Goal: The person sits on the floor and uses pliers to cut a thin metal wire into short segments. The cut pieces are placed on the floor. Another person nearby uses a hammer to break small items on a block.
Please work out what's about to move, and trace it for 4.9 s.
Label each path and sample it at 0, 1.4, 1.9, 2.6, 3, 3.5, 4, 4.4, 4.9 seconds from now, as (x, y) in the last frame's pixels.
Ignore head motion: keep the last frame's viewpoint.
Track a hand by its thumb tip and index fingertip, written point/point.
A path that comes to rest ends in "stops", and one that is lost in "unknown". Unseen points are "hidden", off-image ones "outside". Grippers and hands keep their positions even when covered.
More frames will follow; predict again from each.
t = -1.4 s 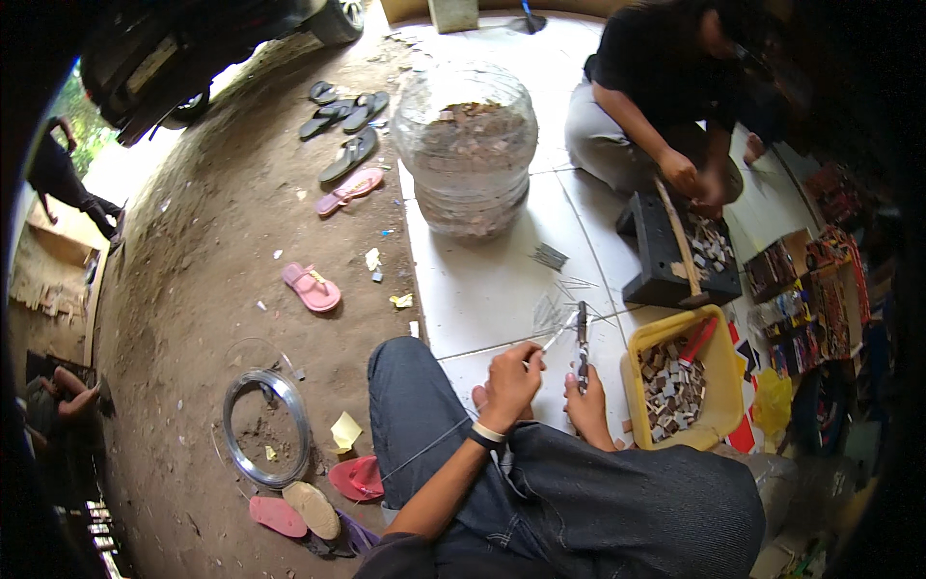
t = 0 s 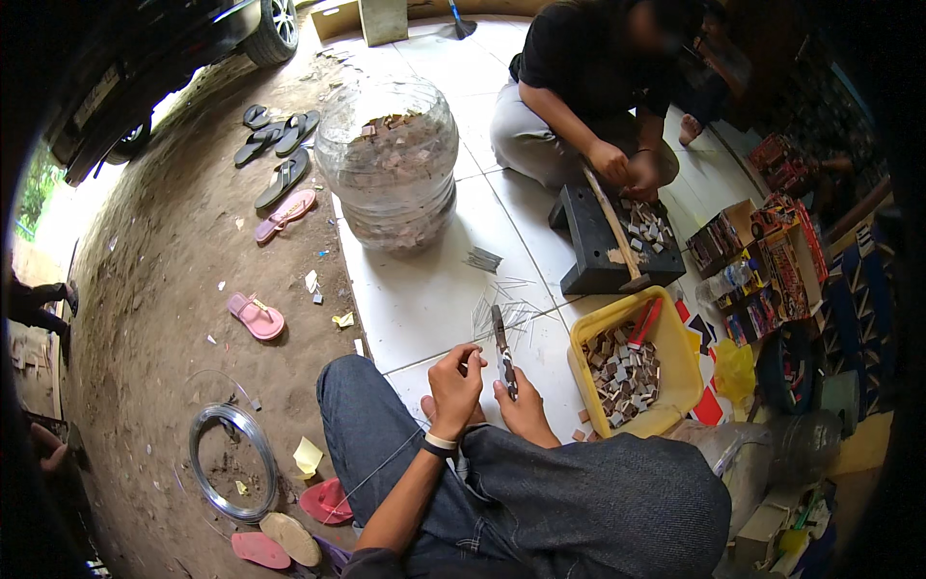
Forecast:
right hand: (494, 383)/(502, 371) (491, 399)/(497, 385) (503, 380)/(509, 376) (496, 385)/(503, 382) (495, 384)/(501, 379) (502, 386)/(512, 378) (491, 396)/(497, 383) (500, 389)/(503, 382) (494, 394)/(498, 389)

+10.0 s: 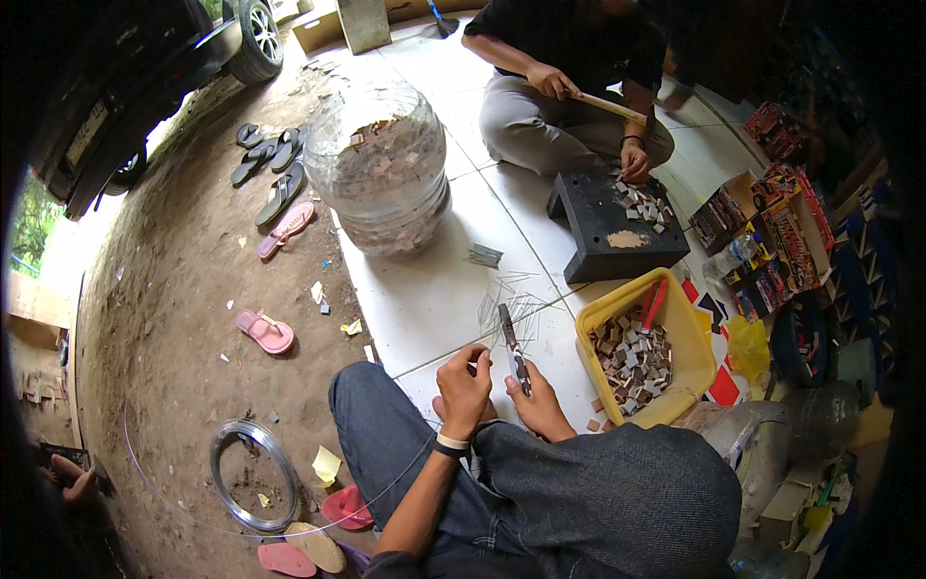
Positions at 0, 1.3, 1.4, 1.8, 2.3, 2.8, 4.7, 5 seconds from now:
metal cutting pliers: (515, 352) (517, 351) (517, 352) (525, 348) (522, 347) (509, 357) (501, 370) (532, 347)
right hand: (506, 380)/(514, 366) (501, 385)/(514, 375) (504, 385)/(516, 373) (514, 378)/(525, 358) (510, 377)/(523, 355) (502, 385)/(508, 369) (503, 398)/(507, 377) (515, 377)/(524, 361)

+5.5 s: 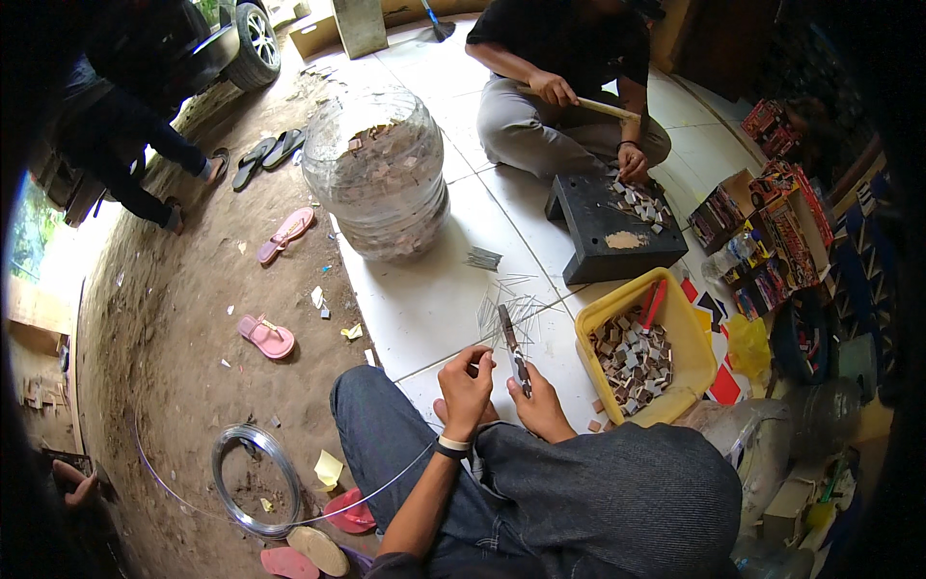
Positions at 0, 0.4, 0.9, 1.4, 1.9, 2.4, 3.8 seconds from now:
metal cutting pliers: (515, 352) (514, 352) (515, 348) (498, 366) (507, 355) (507, 358) (500, 368)

